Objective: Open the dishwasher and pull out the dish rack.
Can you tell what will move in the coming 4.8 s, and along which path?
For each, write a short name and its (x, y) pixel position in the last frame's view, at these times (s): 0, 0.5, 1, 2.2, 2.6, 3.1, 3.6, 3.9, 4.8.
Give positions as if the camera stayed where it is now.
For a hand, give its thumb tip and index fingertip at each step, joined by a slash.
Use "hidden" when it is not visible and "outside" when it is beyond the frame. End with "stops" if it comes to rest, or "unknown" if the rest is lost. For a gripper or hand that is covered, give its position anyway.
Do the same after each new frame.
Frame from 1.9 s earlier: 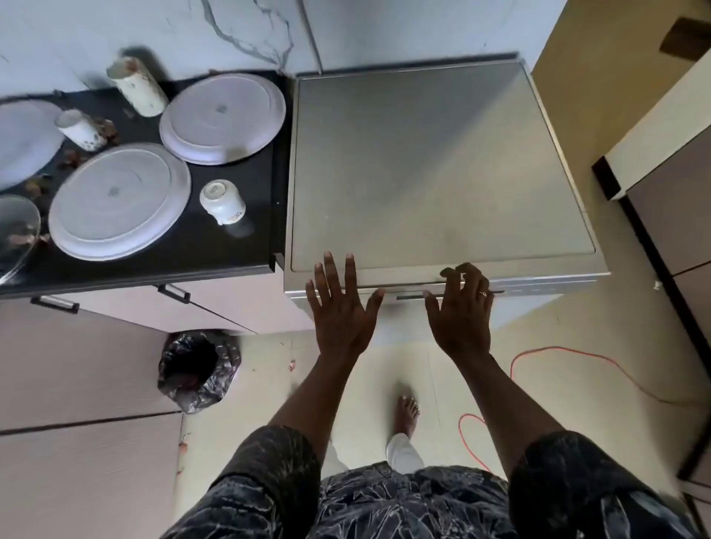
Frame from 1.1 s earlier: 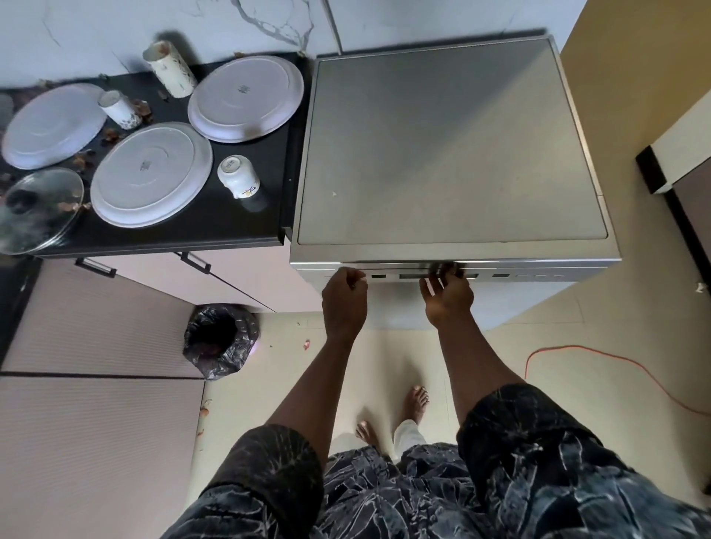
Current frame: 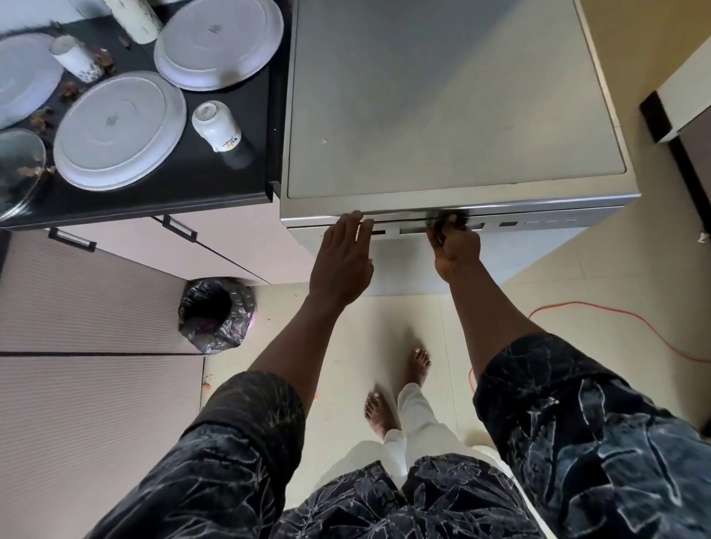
stainless steel dishwasher door: (444, 244) (452, 266) (446, 282) (444, 384) (441, 388) (432, 384) (426, 380) stops
left hand: (360, 264)/(364, 226) (381, 292)/(375, 251) (383, 304)/(380, 259) (399, 427)/(388, 400) (404, 461)/(395, 430) (404, 476)/(395, 445) (406, 477)/(395, 444) (406, 473)/(395, 443) (406, 446)/(396, 419)
right hand: (443, 220)/(444, 216) (444, 257)/(446, 267) (464, 308)/(474, 262) (451, 432)/(463, 402) (451, 463)/(458, 439) (442, 468)/(450, 458) (438, 472)/(442, 450) (435, 468)/(439, 447) (442, 448)/(450, 426)

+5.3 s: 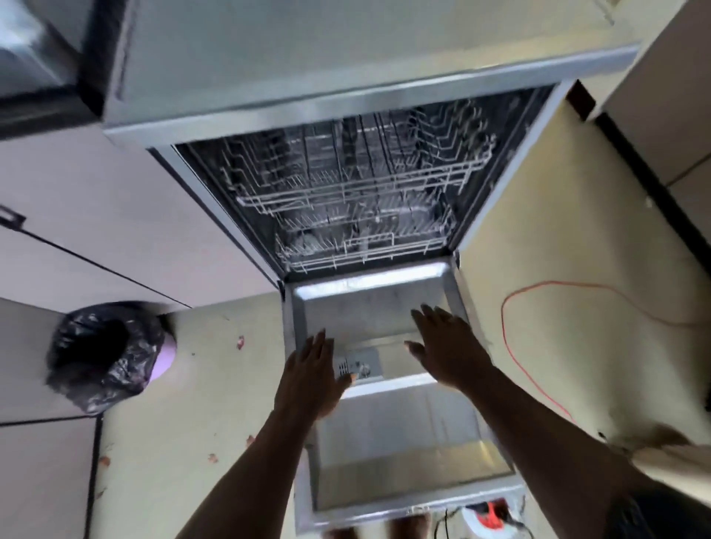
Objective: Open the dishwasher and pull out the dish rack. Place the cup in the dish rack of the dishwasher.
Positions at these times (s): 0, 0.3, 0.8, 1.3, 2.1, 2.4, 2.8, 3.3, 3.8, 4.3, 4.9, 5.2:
upper wire dish rack: (355, 161) (355, 161) (359, 163) (366, 174) (371, 200) (375, 210) (372, 227) (380, 242) (372, 250) stops
left hand: (352, 367)/(329, 328) (339, 268)/(311, 223) (334, 229)/(314, 177) (339, 254)/(319, 197) (347, 322)/(324, 265) (352, 346)/(330, 294) (358, 382)/(339, 328) (361, 418)/(346, 362) (374, 402)/(330, 345) (356, 397)/(290, 326) outside outside
right hand: (409, 350)/(418, 316) (392, 237)/(399, 202) (404, 207)/(400, 165) (418, 222)/(409, 183) (438, 305)/(428, 260) (446, 331)/(436, 285) (462, 367)/(448, 318) (461, 399)/(456, 349) (448, 358)/(445, 310) (415, 336)/(426, 278) (122, 313)/(193, 220) outside

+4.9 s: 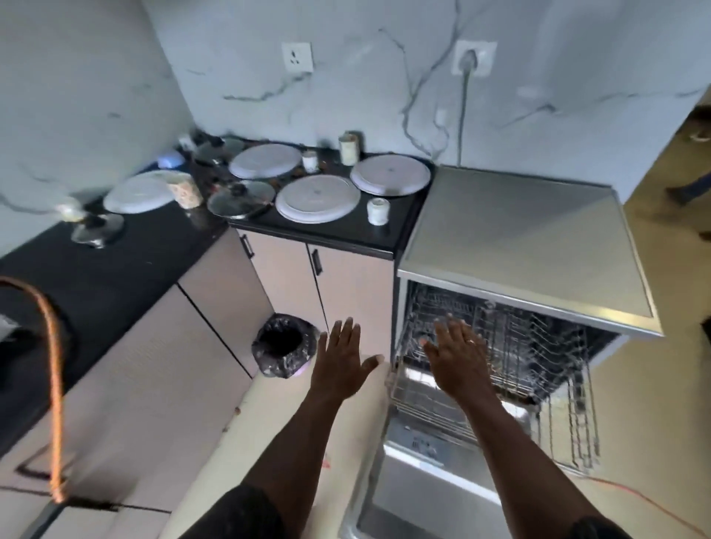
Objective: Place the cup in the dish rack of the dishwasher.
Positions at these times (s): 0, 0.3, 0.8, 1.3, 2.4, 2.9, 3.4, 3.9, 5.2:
squat white cup with dark and yellow motif: (378, 211) (378, 211) (378, 211) (378, 211) (378, 211) (370, 204) (370, 204) (408, 226) (443, 356)
small white patterned cup: (310, 161) (310, 161) (310, 161) (310, 161) (310, 161) (319, 157) (328, 152) (387, 190) (450, 323)
left hand: (380, 351)/(353, 322) (315, 319)/(297, 294) (220, 276)/(227, 258) (226, 251)/(218, 234) (309, 170)/(301, 157) unknown
right hand: (423, 337)/(435, 320) (360, 302)/(378, 284) (267, 271)/(289, 254) (261, 243)/(281, 230) (361, 218)/(376, 199) (361, 211)/(375, 192) (361, 210)/(378, 191) (395, 228)/(422, 213) (425, 350)/(458, 359)

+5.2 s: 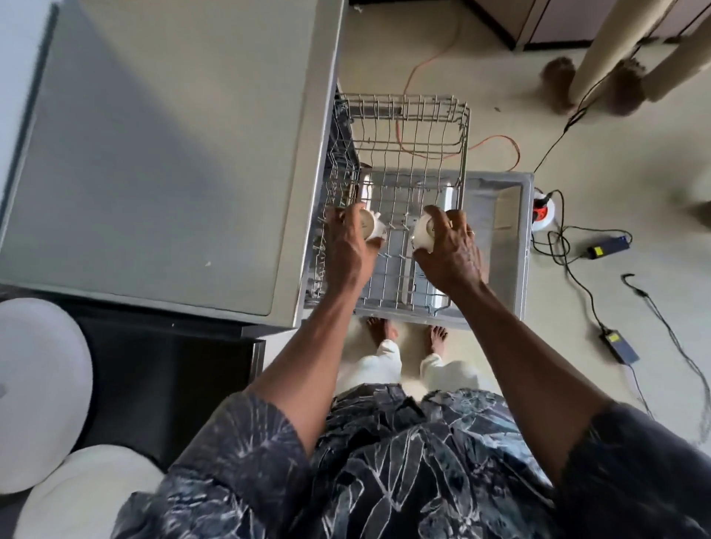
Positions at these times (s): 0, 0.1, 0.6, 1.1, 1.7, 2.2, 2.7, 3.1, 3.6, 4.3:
squat white cup with dark and yellow motif: (425, 230) (418, 230) (412, 225) (395, 233) (396, 238) stops
small white patterned cup: (369, 224) (369, 228) (367, 223) (372, 229) (369, 232) (367, 230) (365, 230) (364, 231) (360, 245) (350, 279)
left hand: (381, 241)/(361, 204) (379, 244)/(363, 210) (361, 231)/(362, 210) (365, 225)/(359, 216) (361, 231)/(353, 210) (366, 223)/(353, 217) (354, 233)/(349, 214) (366, 239)/(343, 213) (379, 238)/(361, 200) (227, 371)/(189, 372)
right hand: (419, 255)/(427, 210) (412, 253)/(419, 213) (410, 247)/(402, 213) (406, 250)/(390, 221) (400, 253)/(392, 225) (393, 255)/(395, 225) (395, 256)/(390, 224) (395, 257)/(392, 223) (391, 209)/(398, 182) (257, 329)/(248, 301)

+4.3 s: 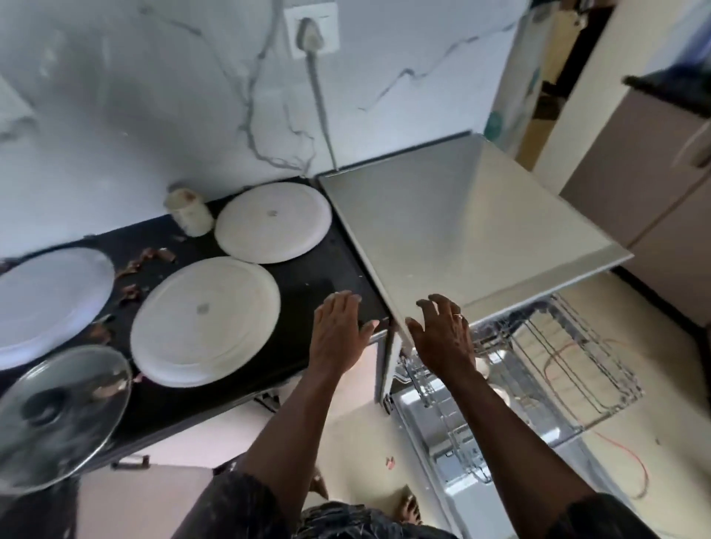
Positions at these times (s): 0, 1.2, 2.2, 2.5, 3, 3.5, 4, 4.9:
left hand: (373, 322)/(357, 301) outside outside outside outside outside outside outside
right hand: (407, 325)/(418, 310) (23, 360)/(27, 339) outside outside outside outside outside outside

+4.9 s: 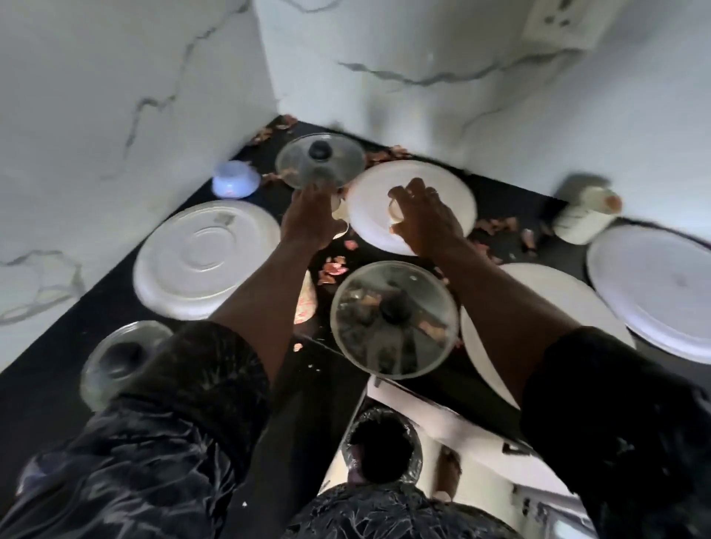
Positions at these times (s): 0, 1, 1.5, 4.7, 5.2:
cream cup with yellow motif: (338, 213) outside outside hidden hidden
white cup with blue motif: (398, 211) outside outside hidden outside
left hand: (342, 229)/(332, 197) outside outside unknown
right hand: (395, 229)/(392, 193) outside outside unknown

